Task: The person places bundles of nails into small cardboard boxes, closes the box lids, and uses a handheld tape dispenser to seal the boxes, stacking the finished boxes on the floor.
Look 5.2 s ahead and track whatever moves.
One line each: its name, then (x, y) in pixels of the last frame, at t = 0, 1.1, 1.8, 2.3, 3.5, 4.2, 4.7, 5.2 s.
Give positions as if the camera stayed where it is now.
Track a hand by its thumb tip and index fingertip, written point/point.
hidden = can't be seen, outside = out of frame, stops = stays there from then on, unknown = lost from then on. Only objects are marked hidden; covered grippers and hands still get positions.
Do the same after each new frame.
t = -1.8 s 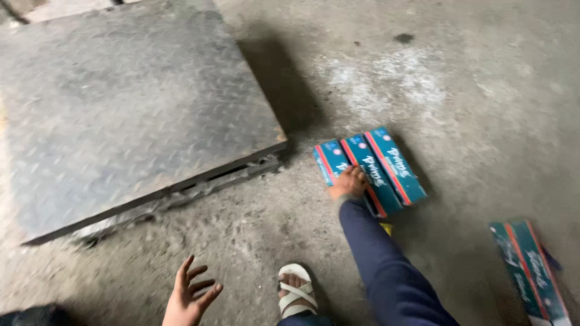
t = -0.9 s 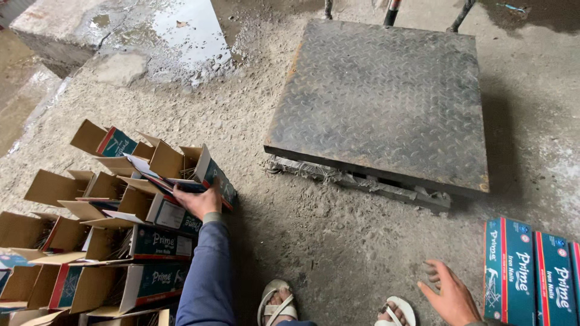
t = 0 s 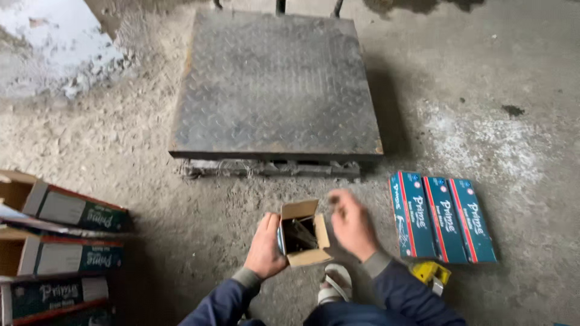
teal Prime nail box: (302, 234) (298, 228) (303, 234) (301, 237) (296, 227) (302, 216) (313, 222) (298, 222)
left hand: (296, 249)/(285, 224) (294, 251)/(285, 214) (285, 259)/(290, 217) (297, 235)/(303, 231) (285, 214)/(288, 211) (297, 231)/(315, 202) (317, 234)/(307, 194) (293, 216)/(292, 198)
right hand: (337, 211)/(329, 196) (303, 212)/(305, 214) (328, 220)/(329, 208) (302, 233)/(304, 212) (296, 222)/(308, 211) (316, 208)/(315, 196) (320, 207)/(313, 204) (406, 238)/(407, 235)

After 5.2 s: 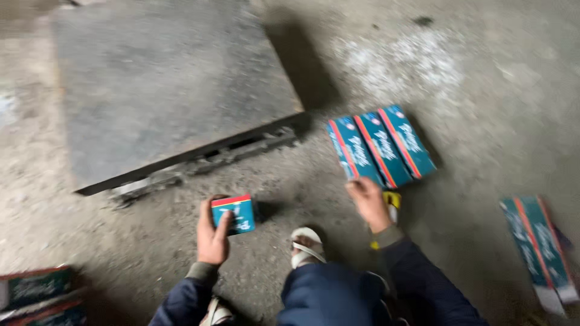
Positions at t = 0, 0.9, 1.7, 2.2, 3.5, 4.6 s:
teal Prime nail box: (235, 215) (227, 215) (225, 215) (225, 216) (248, 213) (235, 213)
left hand: (227, 211)/(221, 194) (224, 213)/(219, 201) (224, 212)/(218, 200) (224, 212)/(220, 199) (229, 210)/(223, 196) (214, 212)/(218, 200)
right hand: (348, 185)/(349, 182) (391, 230)/(384, 232) (375, 259)/(375, 255) (383, 251)/(381, 250) (225, 197)/(228, 191) (246, 236)/(237, 196)

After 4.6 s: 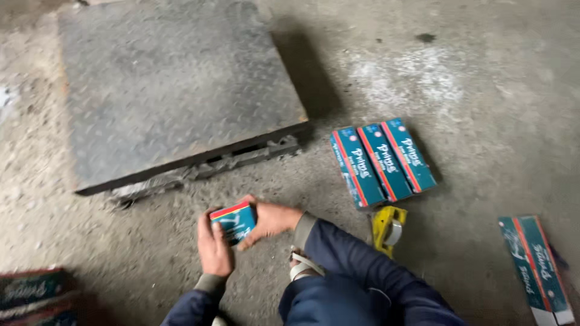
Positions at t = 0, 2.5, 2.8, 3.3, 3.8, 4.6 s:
teal Prime nail box: (233, 223) (374, 123) stops
teal Prime nail box: (41, 318) (41, 318) (41, 318) (41, 318) outside outside
left hand: (214, 223)/(218, 211) (241, 251)/(229, 238) (240, 252)/(226, 237) (97, 285)/(86, 303) (18, 309)/outside (14, 315)/outside
right hand: (245, 249)/(237, 207) (349, 192)/(376, 172) (348, 193)/(374, 173) (323, 221)/(326, 206) (315, 236)/(314, 226) (318, 244)/(315, 233)

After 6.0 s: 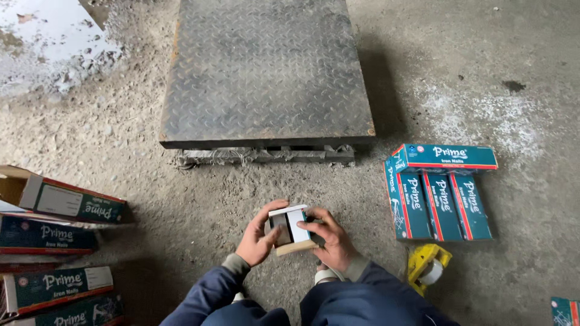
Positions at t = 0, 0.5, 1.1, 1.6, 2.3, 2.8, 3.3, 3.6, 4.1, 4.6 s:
left hand: (281, 224)/(286, 206) (281, 241)/(286, 235) (294, 235)/(285, 215) (284, 226)/(281, 216) (279, 223)/(273, 215) (277, 222)/(271, 212) (279, 221)/(271, 211) (276, 223)/(270, 211) (286, 226)/(281, 213) (289, 225)/(285, 214)
right hand: (310, 244)/(300, 222) (303, 259)/(304, 222) (287, 213)/(289, 208) (334, 206)/(333, 201) (425, 280)/(418, 287) (420, 302)/(417, 294) (420, 305)/(416, 302) (406, 314)/(405, 305) (352, 229)/(344, 225) (287, 211)/(285, 206)

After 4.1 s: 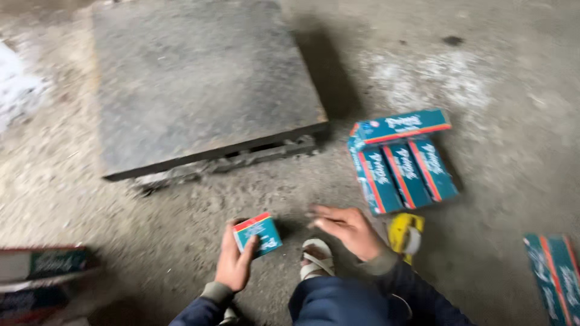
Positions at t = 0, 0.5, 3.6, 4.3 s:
teal Prime nail box: (257, 235) (266, 236) (415, 156) (412, 153)
left hand: (252, 237)/(247, 223) (254, 237)/(250, 225) (233, 240)/(226, 231) (211, 256)/(203, 251)
right hand: (318, 225)/(309, 222) (251, 220)/(249, 215) (403, 152)/(402, 139) (393, 230)/(410, 218)

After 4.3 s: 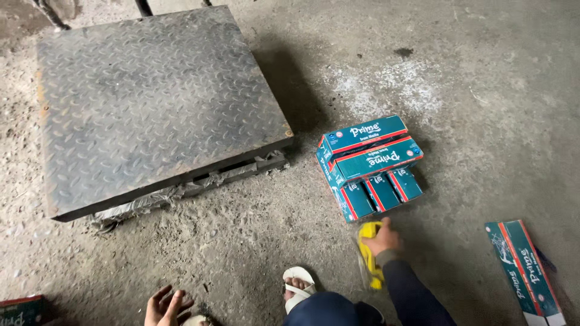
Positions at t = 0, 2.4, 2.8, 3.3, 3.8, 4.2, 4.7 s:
teal Prime nail box: (22, 312) outside (149, 245) (215, 253) (232, 245) (236, 247) (232, 248)
yellow tape dispenser: (371, 252) (312, 209) stops
left hand: (179, 291)/(170, 285) outside (174, 261)/(127, 233) (223, 290)/(193, 233) (217, 269)/(210, 231) (223, 276)/(219, 235) (227, 251)/(218, 228)
right hand: (364, 238)/(378, 224) (299, 263)/(295, 248) (228, 264)/(224, 223) (225, 278)/(215, 227) (224, 245)/(220, 225) (226, 242)/(219, 230) (229, 262)/(215, 224)

